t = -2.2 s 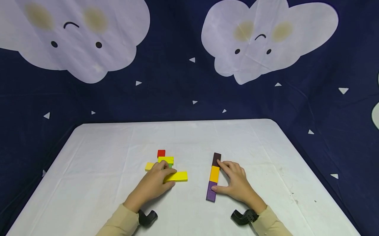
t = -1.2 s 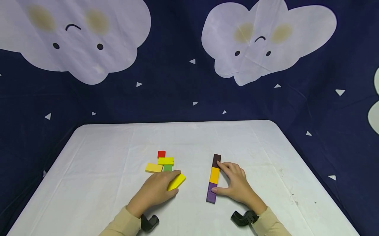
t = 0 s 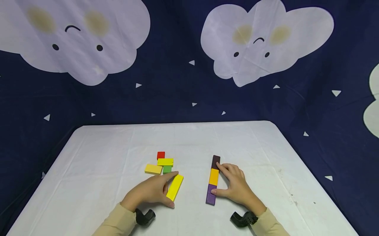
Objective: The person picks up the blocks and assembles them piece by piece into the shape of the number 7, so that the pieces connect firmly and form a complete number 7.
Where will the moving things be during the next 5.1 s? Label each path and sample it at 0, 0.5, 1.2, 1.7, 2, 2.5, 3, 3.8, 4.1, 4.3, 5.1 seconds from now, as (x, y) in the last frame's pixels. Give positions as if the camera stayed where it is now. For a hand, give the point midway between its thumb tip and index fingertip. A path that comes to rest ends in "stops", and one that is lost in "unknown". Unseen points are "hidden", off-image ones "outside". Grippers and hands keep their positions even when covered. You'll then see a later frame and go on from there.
long yellow block: (175, 187) (175, 188) (176, 188) (181, 179) (187, 169) (196, 154) (204, 144) (209, 142) (212, 142) (213, 144) (214, 146)
left hand: (177, 189) (177, 189) (177, 190) (182, 180) (189, 170) (197, 155) (205, 144) (211, 142) (214, 143) stops

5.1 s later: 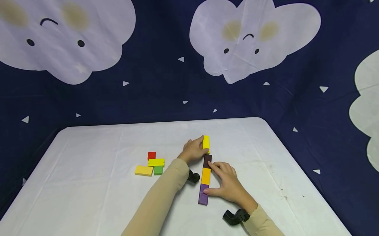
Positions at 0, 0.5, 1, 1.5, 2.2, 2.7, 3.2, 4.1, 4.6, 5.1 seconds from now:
left hand: (207, 142) (208, 144) (209, 145) (208, 145) (206, 146) (201, 153) (198, 167) (204, 201) stops

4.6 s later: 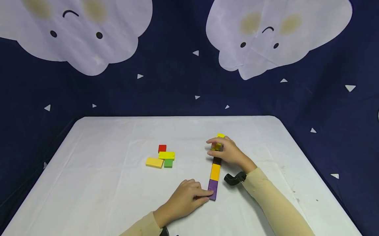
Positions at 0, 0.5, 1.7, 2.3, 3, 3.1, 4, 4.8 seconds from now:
small red block: (162, 148) (162, 148) (162, 148) (163, 147) (176, 140) (179, 137) (214, 126) (222, 131)
right hand: (208, 148) (200, 141) (162, 146) (163, 148) (177, 141) (180, 138) (215, 127) (224, 131)

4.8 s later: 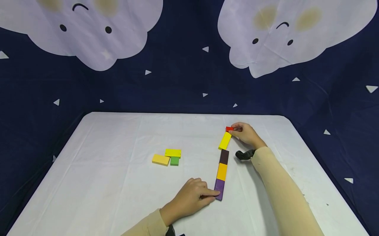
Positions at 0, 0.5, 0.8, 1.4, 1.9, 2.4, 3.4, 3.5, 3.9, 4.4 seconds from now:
right hand: (231, 130) (230, 131) (230, 131) (228, 129) (209, 131) (187, 145) (177, 153) (178, 153) (178, 154) (181, 151)

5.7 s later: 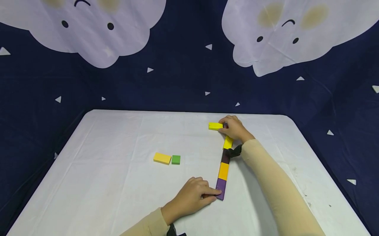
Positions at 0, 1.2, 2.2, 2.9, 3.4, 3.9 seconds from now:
small green block: (176, 160) (176, 160) (176, 160) (176, 159) (176, 157) (184, 144)
right hand: (220, 127) (223, 129) (191, 144) (176, 159) (177, 159) (184, 144)

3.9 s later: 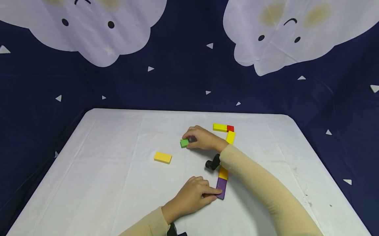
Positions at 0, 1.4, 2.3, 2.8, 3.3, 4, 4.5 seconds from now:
small green block: (184, 143) (209, 126) stops
right hand: (185, 144) (210, 126) (204, 128) (178, 145) (169, 156) (165, 160) (165, 157)

